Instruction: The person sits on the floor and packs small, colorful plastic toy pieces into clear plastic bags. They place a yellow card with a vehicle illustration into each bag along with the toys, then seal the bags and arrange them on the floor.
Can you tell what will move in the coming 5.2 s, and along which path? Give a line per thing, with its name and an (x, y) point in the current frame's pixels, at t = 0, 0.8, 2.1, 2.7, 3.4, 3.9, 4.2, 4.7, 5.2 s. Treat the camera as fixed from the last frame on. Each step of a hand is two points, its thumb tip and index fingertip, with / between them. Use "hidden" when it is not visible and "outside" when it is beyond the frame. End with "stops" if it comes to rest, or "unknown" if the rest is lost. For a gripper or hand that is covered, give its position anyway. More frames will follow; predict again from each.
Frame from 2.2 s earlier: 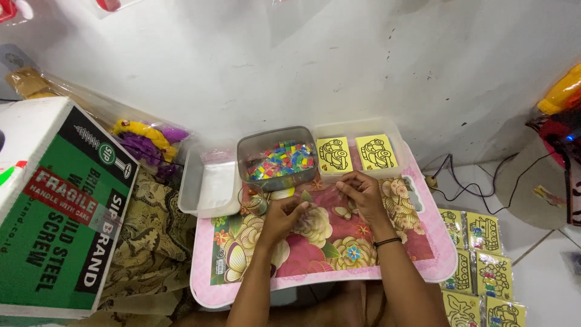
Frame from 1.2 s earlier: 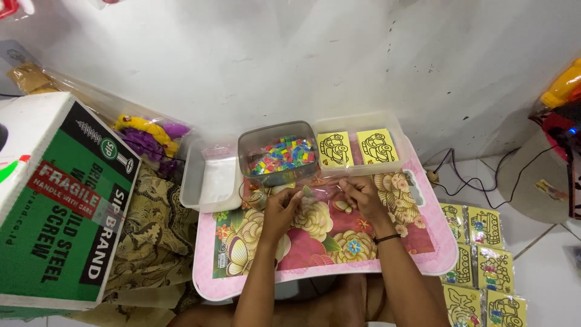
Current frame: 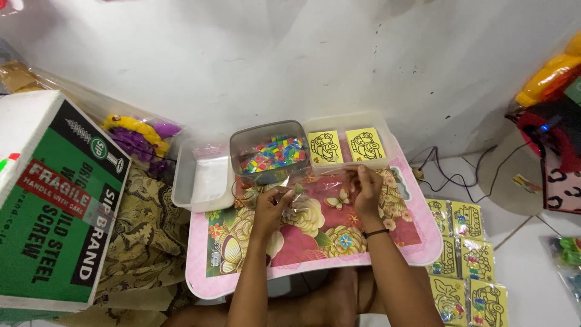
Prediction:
yellow card with car drawing: (365, 144) (365, 144) (365, 144) (365, 144) (365, 130) (363, 128) (363, 154) (366, 172) (366, 176)
right hand: (359, 167)/(345, 169) (349, 150)/(362, 143) (356, 146)/(363, 146) (354, 145)/(361, 142) (356, 143)/(362, 134) (357, 140)/(352, 138) (386, 168)/(372, 162) (373, 172)/(386, 162) (374, 175)/(380, 165)

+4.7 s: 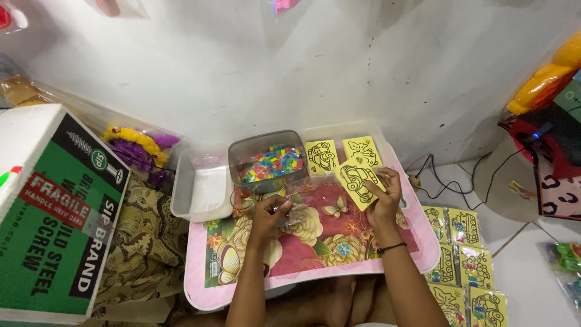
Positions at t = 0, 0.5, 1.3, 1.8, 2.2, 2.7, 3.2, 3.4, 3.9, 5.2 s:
yellow card with car drawing: (360, 182) (360, 185) (353, 189) (348, 193) (350, 193) (343, 199) (337, 202) (336, 200) (333, 197) (313, 201)
right hand: (369, 181)/(382, 171) (370, 184)/(377, 174) (363, 186)/(369, 177) (356, 189)/(359, 179) (358, 189)/(360, 181) (348, 194)/(349, 185) (334, 204)/(339, 179) (337, 198)/(342, 176) (338, 195)/(344, 185) (337, 195)/(338, 186)

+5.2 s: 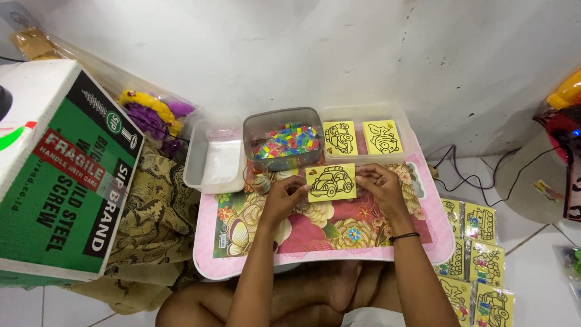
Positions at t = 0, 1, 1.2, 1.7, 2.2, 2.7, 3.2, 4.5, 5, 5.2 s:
yellow card with car drawing: (330, 183) (322, 184) (320, 185) (317, 186) (315, 183) (318, 189) (325, 190) (321, 188) stops
left hand: (309, 188)/(308, 189) (311, 187)/(300, 195) (311, 186)/(301, 195) (311, 191)/(305, 196) (309, 187)/(306, 190) (314, 193)/(307, 196) (319, 193)/(305, 203) stops
right hand: (356, 178)/(358, 169) (354, 183)/(350, 177) (353, 186)/(349, 179) (350, 192)/(346, 182) (367, 177)/(353, 167) (347, 191)/(347, 183) (345, 193)/(348, 190) (348, 187)/(350, 171) (362, 175)/(355, 178) (366, 173)/(357, 175)

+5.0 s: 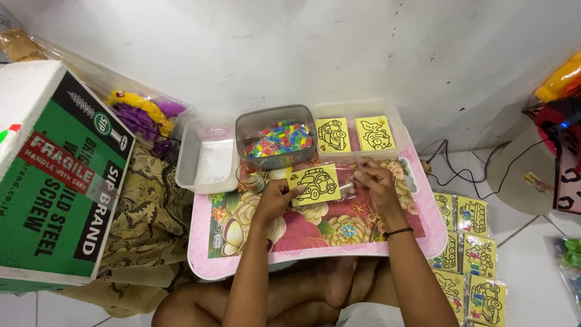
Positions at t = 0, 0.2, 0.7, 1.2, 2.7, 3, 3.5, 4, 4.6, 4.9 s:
thin wooden stick: hidden hidden hidden hidden hidden hidden (241, 170) (239, 170) (356, 158) (370, 172)
left hand: (305, 191)/(298, 201) (303, 189)/(297, 201) (298, 187)/(292, 198) (292, 189)/(291, 192) (296, 190)/(291, 198) (297, 192)/(291, 185) (291, 190)/(291, 192) (293, 188)/(284, 197) (298, 188)/(294, 195) (302, 182)/(298, 195)
right hand: (355, 174)/(348, 177) (358, 172)/(350, 174) (385, 160)/(378, 158) (253, 187)/(249, 178) (242, 187)/(245, 187) (242, 183)/(243, 185) (249, 169)/(249, 171) (251, 170)/(248, 171) (360, 152)/(362, 153) (373, 170)/(372, 171)

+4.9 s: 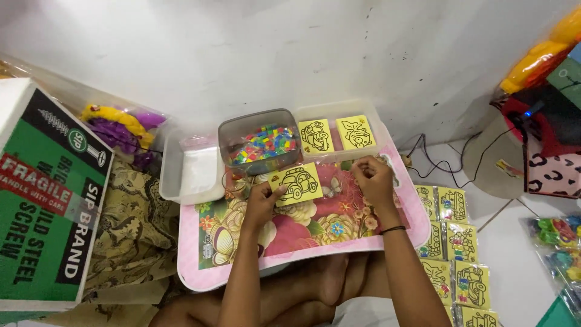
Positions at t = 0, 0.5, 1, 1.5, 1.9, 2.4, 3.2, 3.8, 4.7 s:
left hand: (287, 184)/(284, 197) (290, 182)/(287, 195) (289, 178)/(287, 195) (290, 178)/(285, 196) (290, 180)/(286, 196) (287, 182)/(289, 193) stops

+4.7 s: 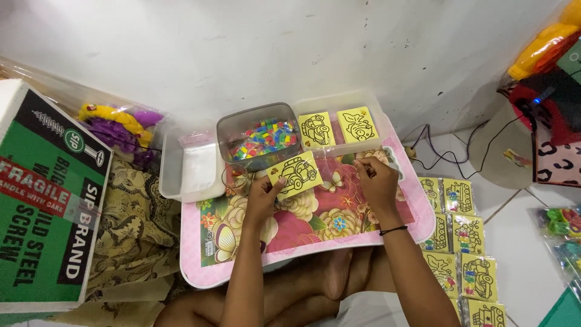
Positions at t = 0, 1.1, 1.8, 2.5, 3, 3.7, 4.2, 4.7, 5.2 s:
left hand: (285, 176)/(289, 188) (290, 179)/(282, 198) (289, 186)/(275, 201) (285, 184)/(274, 198) (291, 194)/(279, 198) (284, 190)/(284, 182) (283, 190)/(284, 178) (284, 190)/(284, 184) (285, 192)/(284, 187)
right hand: (358, 163)/(359, 164) (353, 167)/(365, 155) (334, 175)/(338, 169) (308, 192)/(310, 185) (305, 186)/(314, 186) (319, 176)/(323, 186) (315, 178)/(307, 182) (316, 177)/(309, 184) (310, 190)/(311, 183)

